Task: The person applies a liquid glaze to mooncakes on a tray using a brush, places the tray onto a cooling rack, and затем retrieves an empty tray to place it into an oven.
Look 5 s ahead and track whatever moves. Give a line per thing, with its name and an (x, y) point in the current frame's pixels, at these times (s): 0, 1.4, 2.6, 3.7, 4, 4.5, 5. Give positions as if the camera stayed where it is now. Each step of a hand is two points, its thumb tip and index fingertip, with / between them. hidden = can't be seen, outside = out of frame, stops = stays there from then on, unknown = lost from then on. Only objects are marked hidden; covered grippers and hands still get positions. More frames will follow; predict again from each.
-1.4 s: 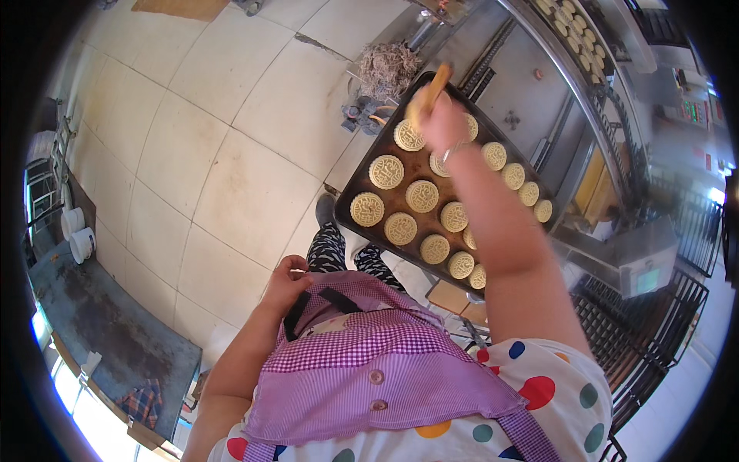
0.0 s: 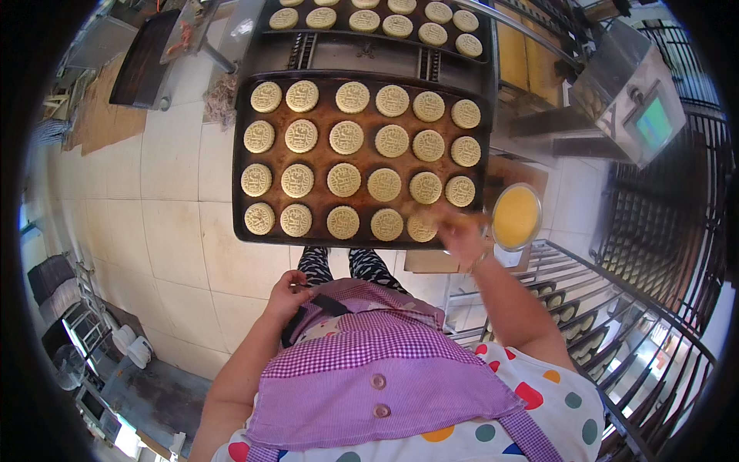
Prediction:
wooden pastry brush: (448, 219) (478, 236) (467, 213) stops
black baking tray of mooncakes: (364, 159) (348, 153) (399, 360) (483, 342) (487, 358) stops
left hand: (311, 293)/(305, 278) (218, 226)/(221, 226) (294, 331)/(304, 314) (459, 274)/(456, 266) (443, 285)/(445, 278) (313, 305)/(316, 297) (378, 353)/(384, 349)
right hand: (439, 225)/(435, 212) (495, 251)/(480, 241) (425, 377)/(410, 368) (447, 366)/(448, 357) (427, 362)/(425, 353) (374, 392)/(377, 385) (351, 394)/(349, 389)

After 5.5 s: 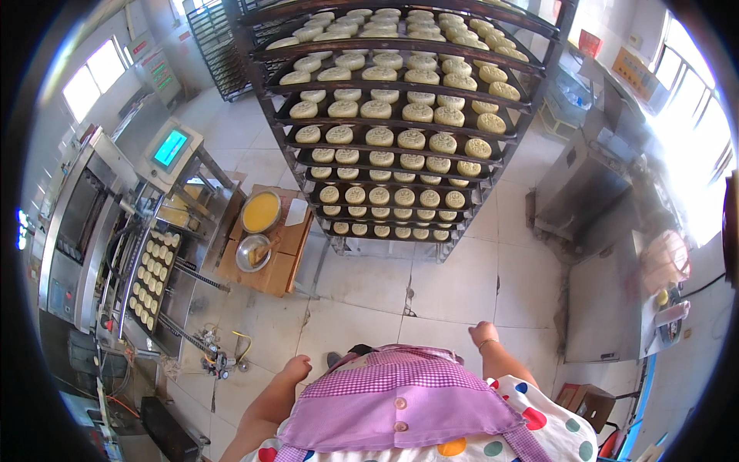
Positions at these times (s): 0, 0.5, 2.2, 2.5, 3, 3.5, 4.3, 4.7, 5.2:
left hand: (310, 367)/(310, 360) (295, 376)/(294, 371) (300, 359)/(302, 358) (324, 342)/(321, 338) (360, 326)/(357, 321) (371, 322)/(368, 317) (387, 330)/(383, 324) (359, 347)/(354, 342) (330, 397)/(325, 393)
right hand: (470, 329)/(477, 328) (416, 339)/(417, 336) (430, 342)/(435, 343) (442, 354)/(444, 356) (455, 364)/(455, 365) (454, 374)/(455, 372) (472, 371)/(472, 369) (469, 353)/(469, 355) (435, 334)/(433, 333)

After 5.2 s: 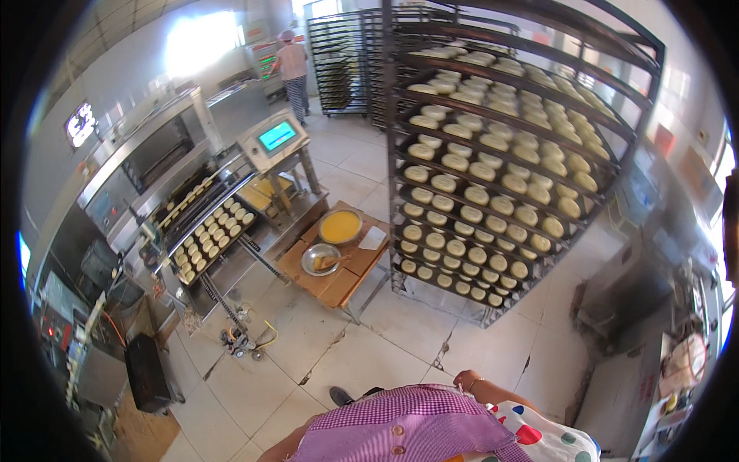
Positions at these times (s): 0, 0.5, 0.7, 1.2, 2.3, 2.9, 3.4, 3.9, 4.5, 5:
wooden pastry brush: (328, 261) (328, 261) (328, 261) (328, 261) (328, 261) (328, 261) (328, 261) (328, 261) (347, 266) (337, 249)
black baking tray of mooncakes: (212, 237) (212, 237) (212, 237) (212, 237) (212, 237) (212, 237) (212, 237) (212, 237) (212, 237) (252, 271)
left hand: (337, 410)/(333, 406) (293, 404)/(291, 399) (269, 400)/(269, 395) (290, 394)/(291, 391) (298, 390)/(297, 390) (316, 397)/(315, 395) (291, 394)/(290, 392) (267, 368)/(267, 366) (253, 309)/(254, 311) (261, 333)/(261, 335)
right hand: (459, 386)/(457, 385) (394, 337)/(396, 339) (311, 258)/(307, 250) (150, 275)/(106, 206) (289, 157)/(283, 161) (327, 132)/(330, 138) unknown

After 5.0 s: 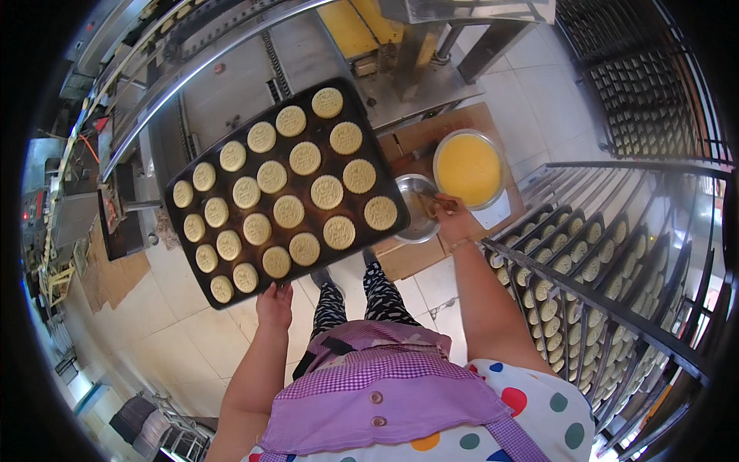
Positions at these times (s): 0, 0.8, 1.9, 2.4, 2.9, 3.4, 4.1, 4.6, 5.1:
wooden pastry brush: (439, 204) (506, 182) (271, 166) (258, 171) (339, 130) (336, 171) (391, 144) (502, 178) (500, 190)
black baking tray of mooncakes: (281, 194) (292, 205) (289, 223) stops
left hand: (274, 285)/(273, 281) (280, 305)/(283, 302) (280, 336)/(282, 334) (262, 348)/(262, 344) (265, 353)/(265, 349) (268, 351)/(267, 346) (294, 349)/(289, 340) (323, 345)/(318, 334) (326, 345)/(320, 335)
right hand: (436, 208)/(439, 196) (495, 178)/(499, 178) (247, 182)/(253, 156) (237, 189)/(241, 165) (313, 148)/(325, 139) (316, 182)/(324, 166) (369, 161)/(377, 149) (488, 177)/(496, 172) (484, 186)/(495, 179)

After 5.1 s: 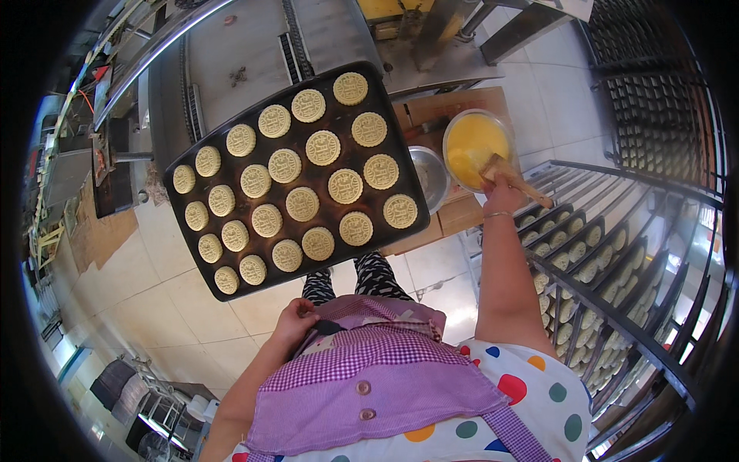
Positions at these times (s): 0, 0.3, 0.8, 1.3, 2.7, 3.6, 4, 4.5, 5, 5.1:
wooden pastry brush: (513, 180) (487, 194) (286, 227) (276, 225) (324, 258) (198, 284) (157, 179) (204, 139) (335, 93) (346, 130)
left hand: (317, 320)/(312, 308) (307, 323)/(302, 312) (280, 333)/(276, 324) (261, 341)/(257, 333) (256, 335)/(250, 323) (255, 348)/(250, 341) (254, 346)/(250, 340) (258, 335)/(253, 328) (272, 324)/(266, 315) (278, 321)/(272, 311)
right hand: (498, 173)/(508, 168) (481, 200)/(491, 184) (286, 231)/(295, 202) (275, 228)/(280, 205) (323, 258)/(331, 236) (212, 289)/(209, 272) (174, 183)/(176, 173) (219, 155)/(229, 147) (339, 117)/(347, 113) (349, 146)/(346, 139)

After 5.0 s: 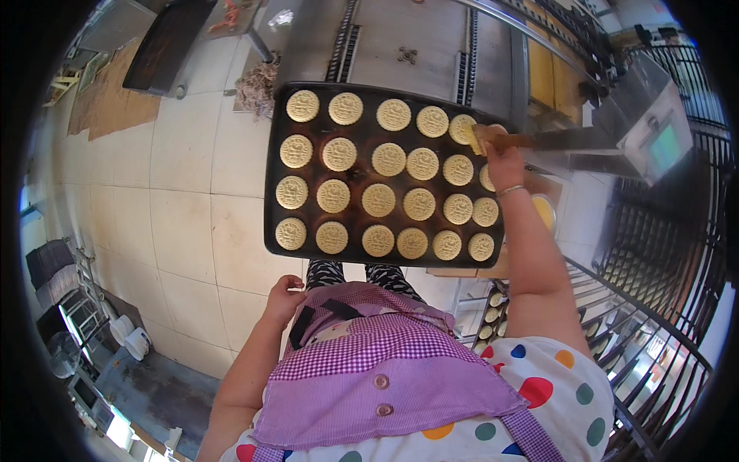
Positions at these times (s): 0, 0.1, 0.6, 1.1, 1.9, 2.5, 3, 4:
wooden pastry brush: (499, 140) (494, 172) (527, 129) (494, 271) (470, 246) (488, 248) (486, 242) (482, 231)
black baking tray of mooncakes: (393, 177) (393, 177) (393, 177) (393, 177) (393, 177) (386, 168) (377, 169) (403, 340)
left hand: (307, 296)/(301, 284) (317, 295)/(311, 283) (342, 299)/(336, 286) (311, 300)/(308, 285) (280, 286)/(277, 273) (247, 224)/(248, 224) (254, 198)/(271, 196) (367, 326)/(375, 313)
right hand: (483, 155)/(484, 153) (480, 181)/(477, 173) (517, 138)/(518, 136) (479, 270)/(485, 259) (453, 248)/(461, 241) (503, 254)/(491, 248) (511, 231)/(491, 227) (408, 394)/(395, 388)

